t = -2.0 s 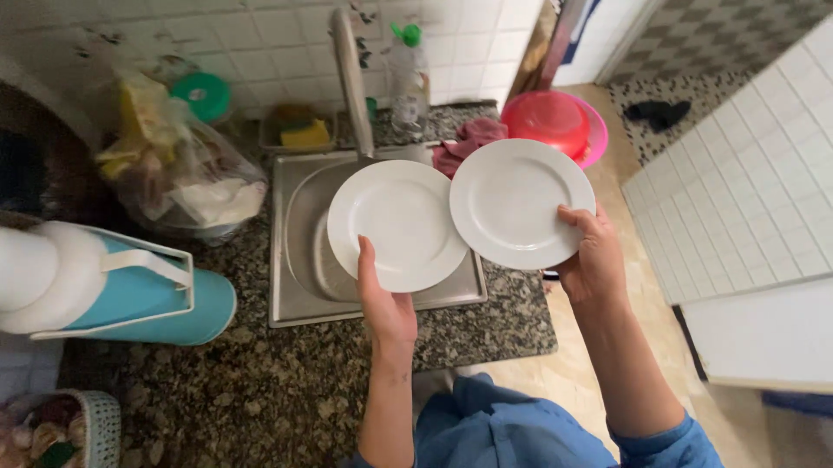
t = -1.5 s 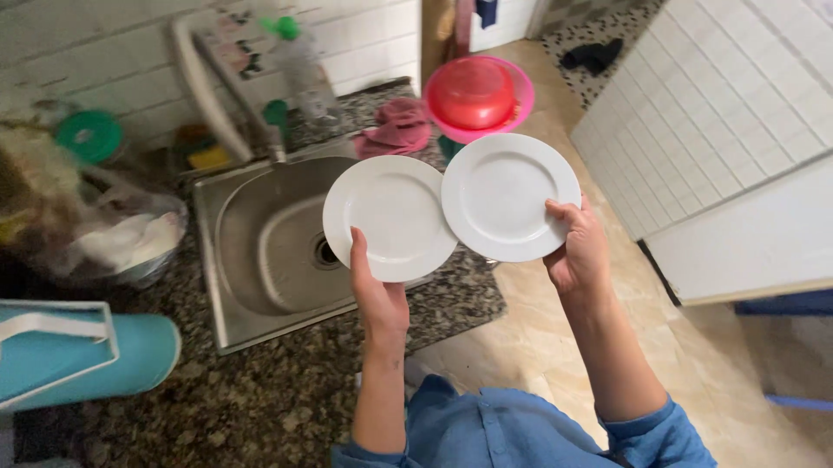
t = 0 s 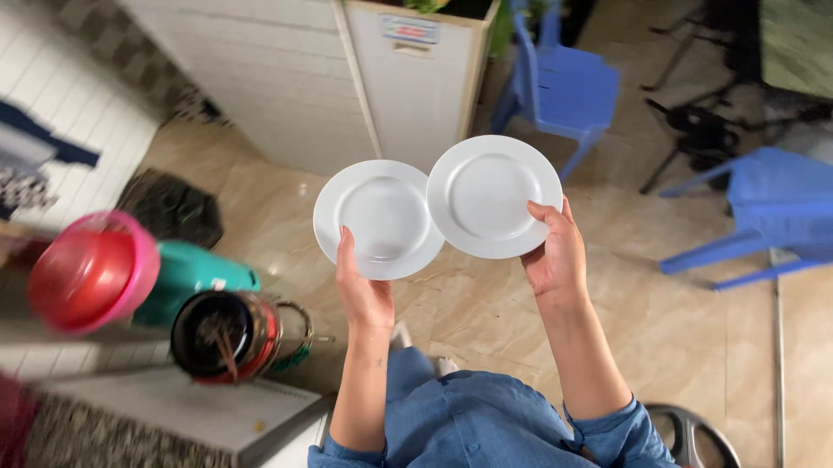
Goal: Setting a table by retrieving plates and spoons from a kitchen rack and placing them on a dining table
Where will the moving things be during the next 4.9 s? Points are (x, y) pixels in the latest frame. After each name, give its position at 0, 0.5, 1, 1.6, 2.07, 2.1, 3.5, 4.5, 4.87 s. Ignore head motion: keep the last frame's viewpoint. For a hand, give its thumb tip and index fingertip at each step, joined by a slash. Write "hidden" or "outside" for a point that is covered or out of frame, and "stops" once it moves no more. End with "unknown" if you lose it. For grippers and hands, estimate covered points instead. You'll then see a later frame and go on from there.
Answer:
small white plate: (380, 220) (483, 102) (606, 59) (818, 51) outside outside outside outside outside
small white plate: (495, 196) (586, 154) (679, 166) outside outside outside outside outside outside
left hand: (346, 229)/(352, 217) (446, 108)/(457, 114) (570, 56)/(568, 81) (768, 43)/(739, 74) outside/(817, 65) outside/(825, 60) (824, 42)/(807, 62) (806, 63)/(794, 80) (808, 62)/(796, 77)
right hand: (535, 211)/(547, 186) (618, 177)/(639, 163) (701, 199)/(724, 196) outside outside outside outside outside outside

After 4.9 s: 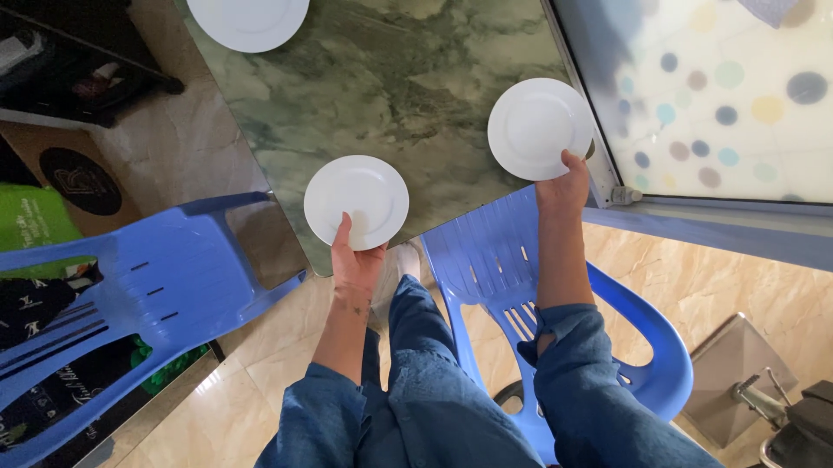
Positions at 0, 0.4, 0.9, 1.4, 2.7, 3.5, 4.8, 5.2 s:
small white plate: (357, 203) (353, 203) (351, 203) (345, 203) (344, 219) (344, 219) hidden hidden
small white plate: (540, 129) (545, 130) (545, 129) (523, 133) (523, 133) (523, 133) hidden hidden
left hand: (342, 210)/(354, 209) (336, 209)/(352, 209) (335, 217)/(345, 220) (334, 229)/(341, 229) (155, 373)/(148, 357) outside outside outside
right hand: (564, 147)/(577, 133) (566, 160)/(575, 154) (564, 163)/(578, 158) (436, 205)/(441, 176) (206, 310)/(191, 276) outside outside outside

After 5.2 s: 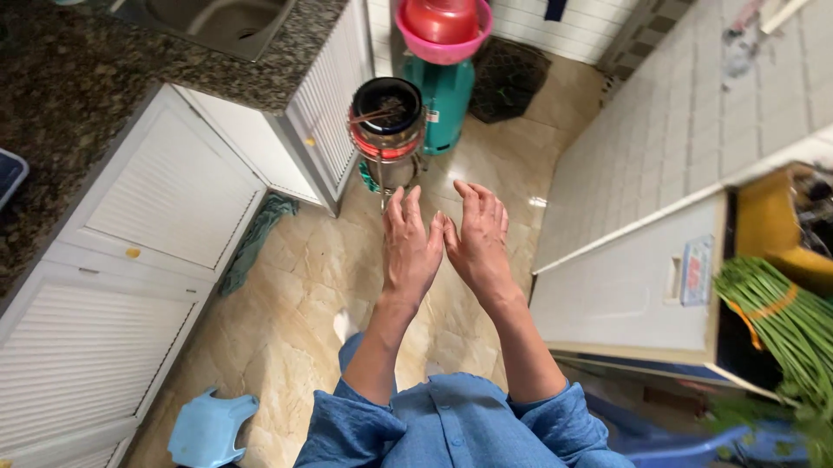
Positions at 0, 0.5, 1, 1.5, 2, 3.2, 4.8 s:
left hand: (439, 217)/(419, 187) (353, 135)/(333, 107) (272, 94)/(255, 72) (206, 27)/(187, 8) outside outside outside
right hand: (445, 223)/(456, 183) (362, 142)/(365, 98) (283, 102)/(281, 58) (221, 33)/outside outside outside outside

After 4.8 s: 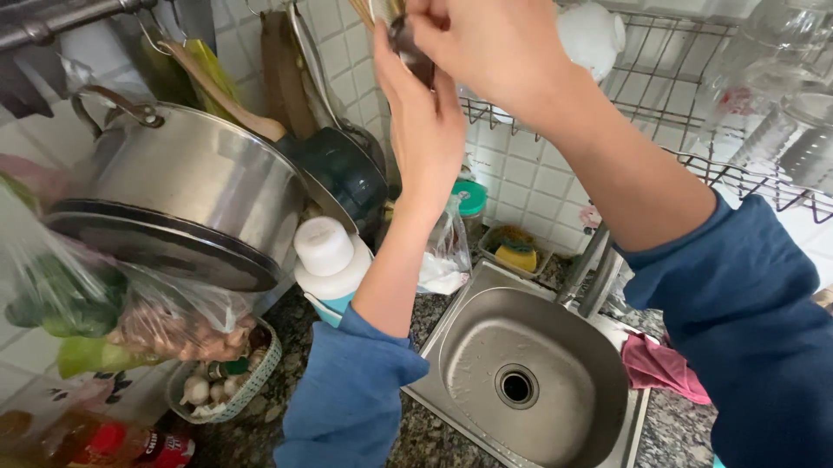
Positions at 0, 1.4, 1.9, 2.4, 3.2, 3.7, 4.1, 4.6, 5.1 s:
bunch of metal spoons: (414, 55) (401, 129) (420, 143) (444, 204) (421, 183) (409, 178) (425, 182) (428, 179) (427, 171)
left hand: (439, 66)/(380, 23) (381, 93)/(387, 82) (401, 102)/(398, 86) (410, 137)/(436, 152) (401, 150)/(412, 161) (383, 145)/(394, 144) (392, 137)/(388, 131) (392, 130)/(409, 142) (417, 140)/(409, 147)

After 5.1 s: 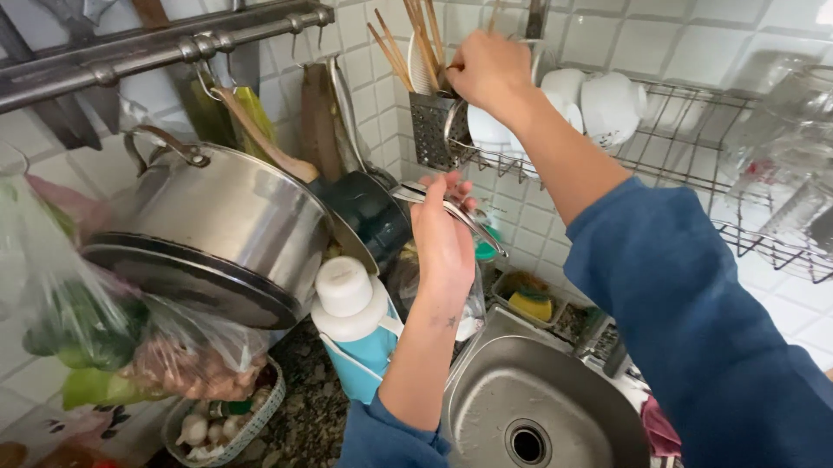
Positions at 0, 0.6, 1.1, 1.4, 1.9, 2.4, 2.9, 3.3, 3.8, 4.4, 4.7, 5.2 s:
bunch of metal spoons: (449, 209) (440, 214) (446, 241) (472, 298) (512, 404) (534, 441) outside outside outside outside hidden hidden
left hand: (441, 180)/(433, 186) (419, 183)/(443, 176) (429, 208)/(448, 203) (454, 255)/(470, 254) (477, 351)/(497, 343) (518, 385)/(533, 379) (662, 452)/(670, 446) outside outside outside unknown
right hand: (465, 71)/(473, 86) (458, 38)/(457, 51) (554, 5)/(527, 32) (502, 212)/(493, 232) (510, 342)/(499, 337) (555, 428)/(572, 404) outside outside outside outside unknown

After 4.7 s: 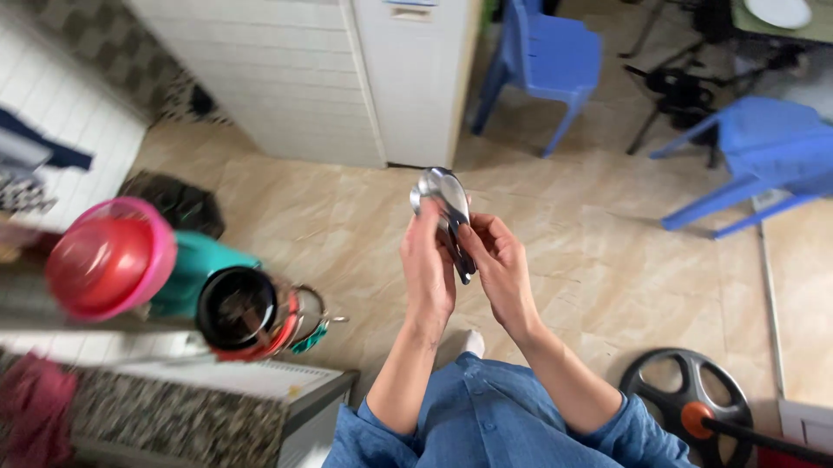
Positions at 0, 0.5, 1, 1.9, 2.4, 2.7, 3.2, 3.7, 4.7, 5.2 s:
bunch of metal spoons: (446, 221) (568, 177) (640, 97) (719, 31) outside outside outside outside outside outside
metal spoon: hidden hidden hidden (759, 13) outside outside outside outside outside outside
left hand: (435, 195)/(451, 195) (554, 168)/(555, 173) (648, 82)/(635, 81) (741, 7)/(721, 13) outside outside outside outside outside outside
right hand: (460, 227)/(456, 221) (594, 190)/(583, 184) (648, 104)/(643, 102) (757, 33)/(765, 24) outside outside outside outside outside outside

